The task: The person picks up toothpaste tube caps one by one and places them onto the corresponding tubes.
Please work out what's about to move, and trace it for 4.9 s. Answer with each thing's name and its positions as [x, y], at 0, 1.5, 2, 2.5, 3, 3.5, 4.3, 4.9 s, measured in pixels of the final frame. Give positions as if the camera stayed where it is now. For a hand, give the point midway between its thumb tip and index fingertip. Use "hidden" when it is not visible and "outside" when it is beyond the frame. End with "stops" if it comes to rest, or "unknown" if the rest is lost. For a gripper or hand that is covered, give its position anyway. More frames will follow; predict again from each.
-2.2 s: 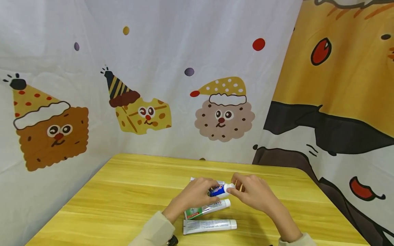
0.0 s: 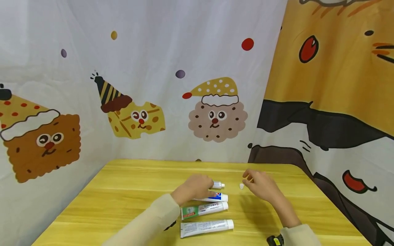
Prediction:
small silver toothpaste tube: [214, 185] [212, 174] [215, 174] [216, 181] [217, 183] stops
small white toothpaste cap: [242, 185] [243, 183] [242, 176] [236, 171] [233, 174] [231, 177] stops
left hand: [212, 196] [212, 177] [218, 178] [218, 185] [219, 186] stops
right hand: [244, 181] [243, 185] [241, 176] [237, 172] [234, 175] [233, 178] stops

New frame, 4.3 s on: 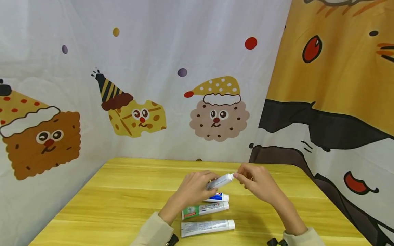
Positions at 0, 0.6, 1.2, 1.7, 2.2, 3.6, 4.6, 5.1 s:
small silver toothpaste tube: [218, 182] [220, 184] [220, 184] [220, 186] [221, 186] [221, 186] [216, 178] [213, 172]
small white toothpaste cap: [233, 176] [234, 178] [234, 178] [234, 179] [234, 180] [234, 180] [230, 172] [227, 169]
left hand: [220, 185] [222, 188] [222, 188] [223, 189] [223, 189] [223, 189] [217, 182] [213, 174]

